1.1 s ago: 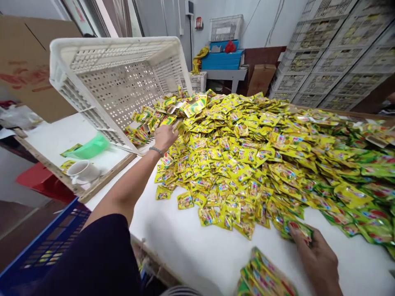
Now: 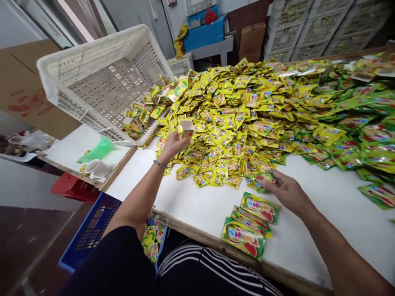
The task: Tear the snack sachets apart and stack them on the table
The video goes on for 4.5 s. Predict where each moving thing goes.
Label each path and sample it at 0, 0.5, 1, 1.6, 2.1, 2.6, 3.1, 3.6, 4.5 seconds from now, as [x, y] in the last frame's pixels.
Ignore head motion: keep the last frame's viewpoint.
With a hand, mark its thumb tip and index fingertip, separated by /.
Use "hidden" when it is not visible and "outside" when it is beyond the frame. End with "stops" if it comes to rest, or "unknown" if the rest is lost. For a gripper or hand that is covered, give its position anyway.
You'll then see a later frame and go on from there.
yellow-green snack box: [199, 150] [243, 179] [243, 178] [241, 181] [240, 177] [237, 179] [237, 183] stops
green snack sachet: [264, 179] [266, 177] [254, 170] hidden hidden hidden hidden hidden hidden
right hand: [258, 181]/[261, 177] [259, 175]/[259, 172] [254, 168]/[256, 169] [252, 172]/[252, 174] [250, 170]/[248, 168] [245, 174]/[247, 175] [246, 174]/[243, 173] [249, 178]/[246, 176] [250, 177]/[244, 177]

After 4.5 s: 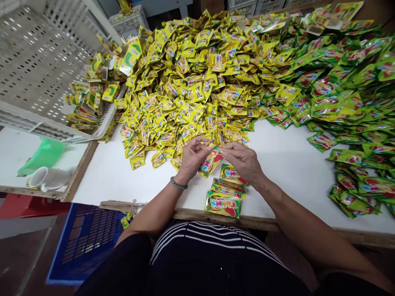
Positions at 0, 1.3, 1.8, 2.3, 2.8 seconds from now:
yellow-green snack box: [210, 162] [224, 192] [234, 185] [216, 196] [89, 260]
yellow-green snack box: [234, 174] [244, 170] [249, 176] [238, 179] [118, 249]
stack of yellow-green snack boxes: [225, 200] [225, 200] [228, 206] [218, 195] [101, 256]
left hand: [215, 147]/[208, 141] [229, 205]/[225, 177] [229, 216]/[224, 199] [213, 209]/[211, 190] [97, 263]/[88, 260]
right hand: [221, 152]/[215, 153] [253, 171]/[255, 162] [244, 186]/[249, 168] [235, 186]/[238, 172] [116, 251]/[117, 233]

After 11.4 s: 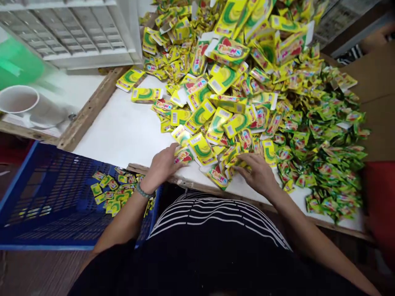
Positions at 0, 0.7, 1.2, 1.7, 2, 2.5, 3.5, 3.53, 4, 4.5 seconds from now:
yellow-green snack box: [217, 176] [251, 172] [255, 178] [259, 180] [261, 182] [263, 181] [261, 178] [261, 178] [264, 177] [261, 182]
green snack sachet: hidden [275, 179] [281, 175] [284, 181] hidden hidden hidden hidden hidden hidden
left hand: [185, 164]/[181, 148] [273, 181]/[258, 172] [287, 179]/[271, 176] [288, 176]/[274, 175] [291, 183]/[276, 176] [290, 182]/[277, 173] [290, 176]/[275, 169] [291, 176]/[275, 168] [290, 176]/[276, 166] [284, 183]/[271, 173]
right hand: [235, 166]/[234, 159] [274, 183]/[273, 173] [290, 175]/[283, 170] [291, 180]/[285, 176] [292, 176]/[287, 172] unknown

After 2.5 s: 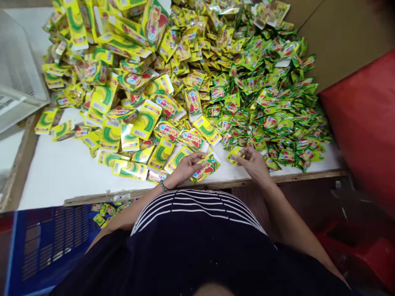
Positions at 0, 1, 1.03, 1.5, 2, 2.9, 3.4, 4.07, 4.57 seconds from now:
yellow-green snack box: [206, 168] [201, 166] [200, 166] [202, 165] [201, 170] [202, 170] [197, 171] stops
yellow-green snack box: [207, 130] [207, 130] [207, 130] [207, 130] [207, 130] [207, 130] [207, 130] [197, 117] [208, 105]
left hand: [210, 165]/[208, 157] [204, 161]/[203, 154] [204, 161]/[202, 154] [203, 162]/[200, 152] [204, 169]/[199, 160] [205, 171]/[201, 158] [202, 170]/[200, 157] [167, 161]/[176, 148] [157, 126]/[154, 111]

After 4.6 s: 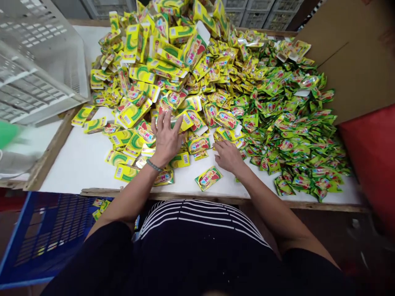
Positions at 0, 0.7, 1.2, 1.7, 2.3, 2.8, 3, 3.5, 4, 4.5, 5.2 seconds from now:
yellow-green snack box: [199, 146] [206, 144] [208, 153] [210, 170] [209, 171] [209, 173] [209, 172] [207, 172] [207, 170] [210, 170] [204, 171]
yellow snack sachet: hidden [239, 156] [221, 151] [224, 162] hidden hidden hidden hidden hidden hidden hidden
green snack sachet: hidden hidden hidden [247, 159] [225, 160] [220, 161] [218, 161] hidden hidden hidden hidden
left hand: [183, 133]/[183, 118] [208, 152]/[205, 140] [214, 156]/[211, 149] [223, 166]/[215, 160] [221, 169]/[213, 163] [221, 170]/[218, 162] [220, 170]/[216, 163] [216, 167]/[210, 158] stops
right hand: [217, 151]/[212, 147] [239, 158]/[243, 151] [222, 150]/[220, 148] [241, 164]/[244, 158] [226, 160]/[227, 162] [220, 163]/[219, 164] [219, 161]/[220, 162] [214, 165]/[211, 165] [215, 162]/[213, 154] [215, 160]/[213, 158] [212, 173]/[207, 163]

